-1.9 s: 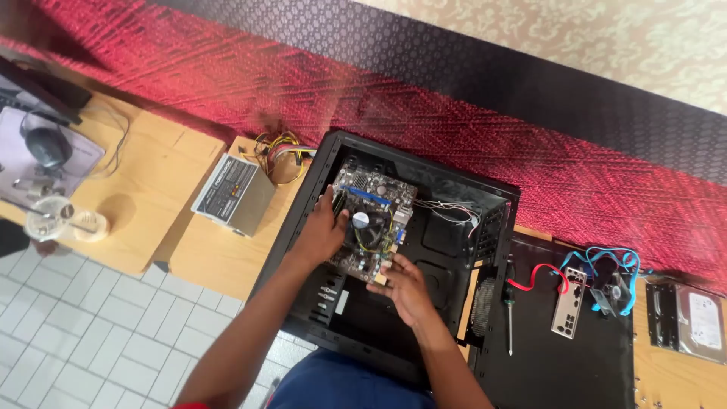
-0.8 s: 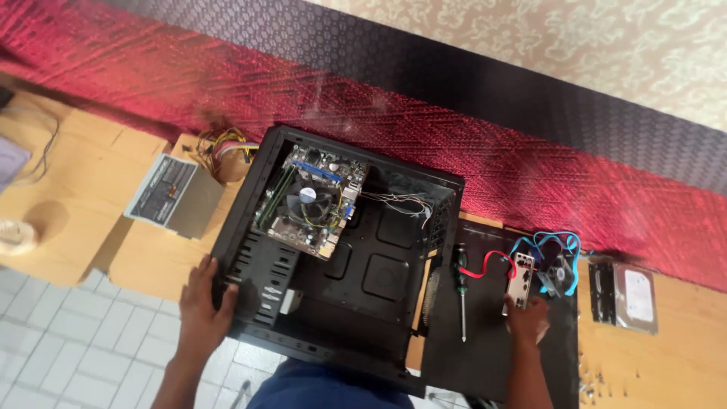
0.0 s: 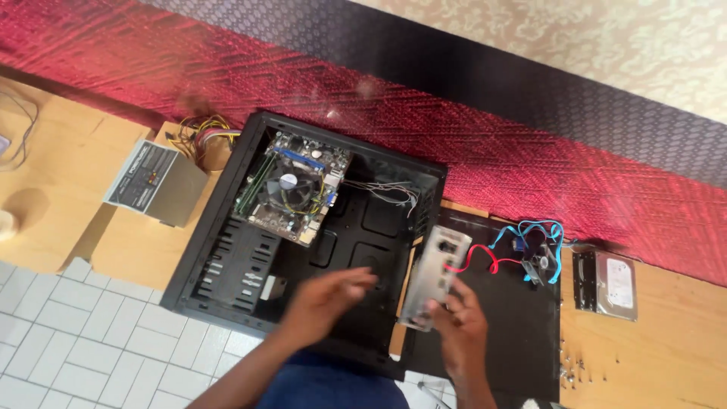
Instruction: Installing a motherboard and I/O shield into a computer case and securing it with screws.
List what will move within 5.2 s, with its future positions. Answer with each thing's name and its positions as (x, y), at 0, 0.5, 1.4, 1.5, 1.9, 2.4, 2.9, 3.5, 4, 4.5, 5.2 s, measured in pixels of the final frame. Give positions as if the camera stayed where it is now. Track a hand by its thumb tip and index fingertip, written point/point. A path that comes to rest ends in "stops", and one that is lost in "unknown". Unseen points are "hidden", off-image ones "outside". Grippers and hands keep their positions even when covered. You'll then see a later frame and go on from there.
silver metal I/O shield: (435, 278) (335, 261) (369, 264) (380, 259) (378, 271) (378, 271) (376, 267) (332, 278) (290, 267) (298, 269) (343, 294)
left hand: (359, 291)/(369, 272) (327, 275)/(339, 264) (297, 250)/(312, 241) (315, 267)/(325, 241) (320, 273)/(330, 248) (317, 270)/(329, 245) (311, 264)/(323, 238) (340, 289)/(362, 252) (282, 259)/(344, 257) (293, 261)/(341, 244) (330, 296)/(357, 306)
right hand: (431, 303)/(450, 278) (352, 298)/(360, 277) (374, 288)/(379, 281) (386, 285)/(391, 279) (429, 290)/(430, 288) (428, 292)/(428, 289) (413, 295)/(427, 280) (376, 300)/(388, 280) (457, 293)/(448, 284) (453, 289)/(445, 282) (363, 329)/(367, 301)

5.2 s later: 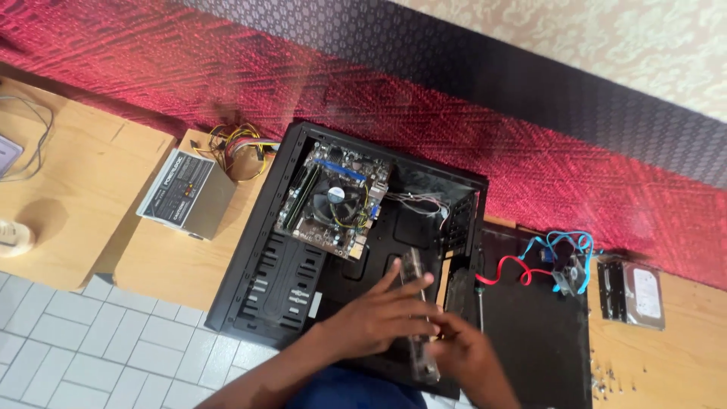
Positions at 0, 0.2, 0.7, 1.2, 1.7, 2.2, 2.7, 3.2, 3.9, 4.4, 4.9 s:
silver metal I/O shield: (418, 315) (419, 293) (428, 287) (430, 289) (441, 291) (443, 289) (441, 291) (445, 292) (444, 295) (441, 300) (442, 294)
left hand: (397, 316)/(436, 327) (378, 307)/(421, 274) (434, 299)/(431, 275) (437, 291)/(433, 279) (440, 295)/(443, 274) (440, 292)/(444, 255) (446, 260)/(434, 263) (450, 278)/(441, 262) (441, 301)/(445, 278) (441, 304)/(442, 289) (437, 320)/(428, 290)
right hand: (428, 349)/(427, 319) (412, 324)/(423, 325) (415, 325)/(431, 300) (504, 317)/(508, 307) (510, 328)/(511, 320) (468, 308)/(468, 298) (466, 304)/(461, 296) (470, 285)/(454, 276) (447, 328)/(445, 313) (441, 337)/(445, 318) (455, 326)/(445, 314)

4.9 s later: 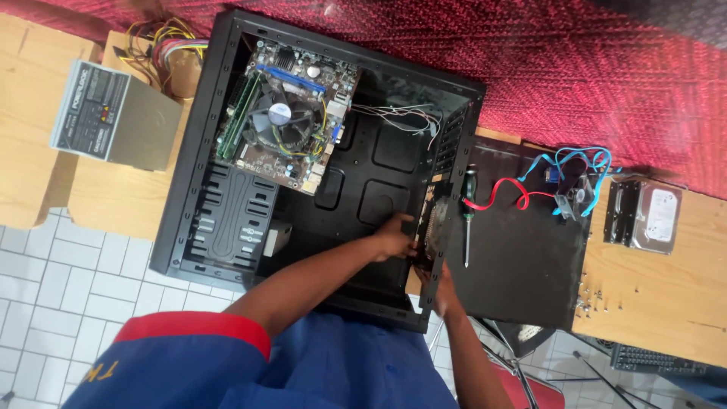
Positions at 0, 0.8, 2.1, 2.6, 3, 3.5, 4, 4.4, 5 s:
left hand: (415, 249)/(410, 218) (414, 259)/(416, 233) (421, 247)/(436, 227) (431, 221)/(430, 194) (432, 223)/(433, 185) (417, 254)/(425, 255) (416, 254)/(419, 253) (412, 254)/(418, 245) (415, 254)/(426, 231)
right hand: (432, 257)/(426, 244) (420, 263)/(417, 244) (426, 263)/(424, 241) (451, 216)/(448, 196) (451, 189)/(437, 193) (447, 247)/(446, 234) (424, 255)/(421, 241) (418, 258)/(417, 247) (418, 260)/(419, 242)

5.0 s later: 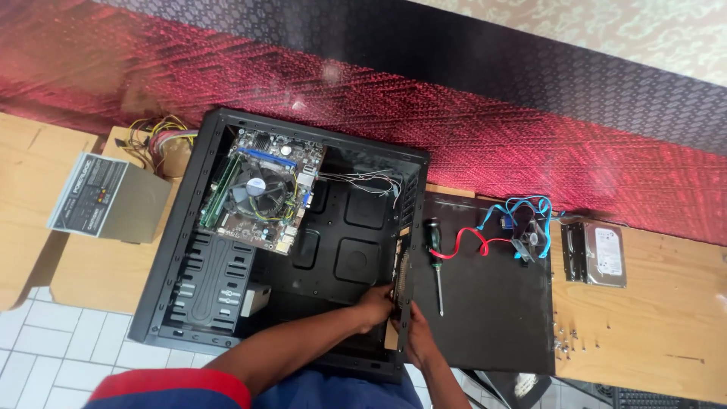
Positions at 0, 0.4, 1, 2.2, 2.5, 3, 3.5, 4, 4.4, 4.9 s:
left hand: (392, 307)/(400, 284) (399, 311)/(409, 313) (396, 310)/(403, 318) (402, 287)/(395, 253) (397, 270)/(389, 229) (396, 263)/(388, 227) (397, 260)/(389, 226) (390, 281)/(376, 258) (393, 303)/(398, 293) (398, 309)/(379, 295)
right hand: (396, 314)/(396, 296) (397, 318)/(398, 301) (399, 316)/(397, 300) (396, 321)/(411, 285) (395, 322)/(408, 286) (396, 322)/(406, 284) (397, 323)/(407, 285) (393, 323)/(412, 288) (393, 320)/(416, 290) (395, 326)/(413, 304)

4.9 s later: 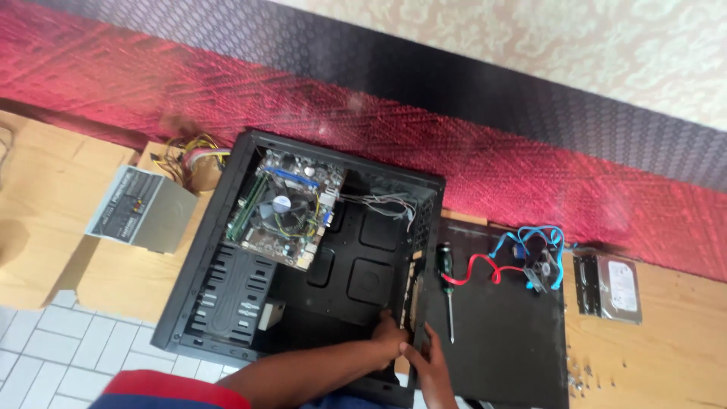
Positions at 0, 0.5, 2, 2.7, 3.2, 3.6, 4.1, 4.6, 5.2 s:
motherboard with CPU fan: (285, 209) (293, 210) (356, 264) (368, 271) (371, 272) stops
left hand: (408, 327)/(389, 313) (243, 229)/(260, 215) (335, 265)/(312, 244) (348, 265)/(332, 246) (356, 265)/(348, 254) (359, 258)/(336, 238) (358, 261)/(338, 243) (354, 264)/(343, 252) (341, 273)/(340, 261)
right hand: (405, 344)/(423, 323) (338, 244)/(340, 231) (464, 309)/(469, 288) (448, 305)/(445, 297) (440, 308)/(438, 302) (433, 309)/(432, 303) (425, 305)/(421, 298) (423, 310)/(430, 300) (424, 322)/(421, 311)

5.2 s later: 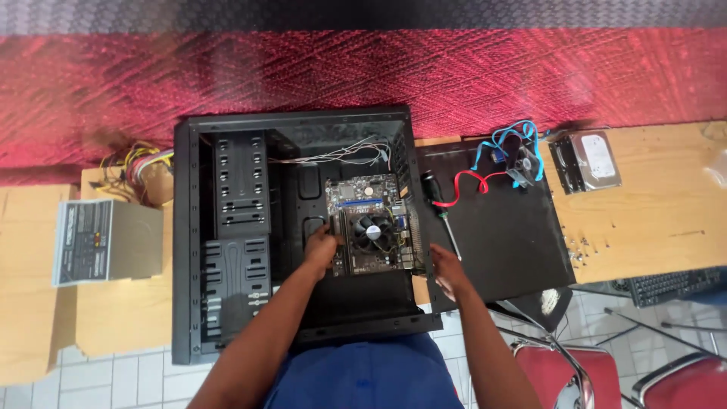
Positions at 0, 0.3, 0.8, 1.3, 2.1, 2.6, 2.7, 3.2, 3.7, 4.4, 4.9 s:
left hand: (336, 238)/(332, 226) (338, 245)/(333, 226) (345, 237)/(330, 223) (345, 240)/(330, 220) (342, 242)/(325, 220) (344, 239)/(327, 225) (344, 240)/(329, 226) (340, 240)/(327, 229) (356, 246)/(342, 231) (339, 247)/(321, 227) (347, 250)/(334, 234)
right hand: (430, 256)/(424, 248) (416, 256)/(414, 246) (436, 240)/(431, 237) (437, 222)/(430, 222) (428, 232)/(419, 231) (438, 248)/(425, 249) (432, 270)/(431, 277) (415, 272)/(418, 280) (449, 253)/(440, 242) (421, 277)/(427, 245) (432, 259)/(435, 246)

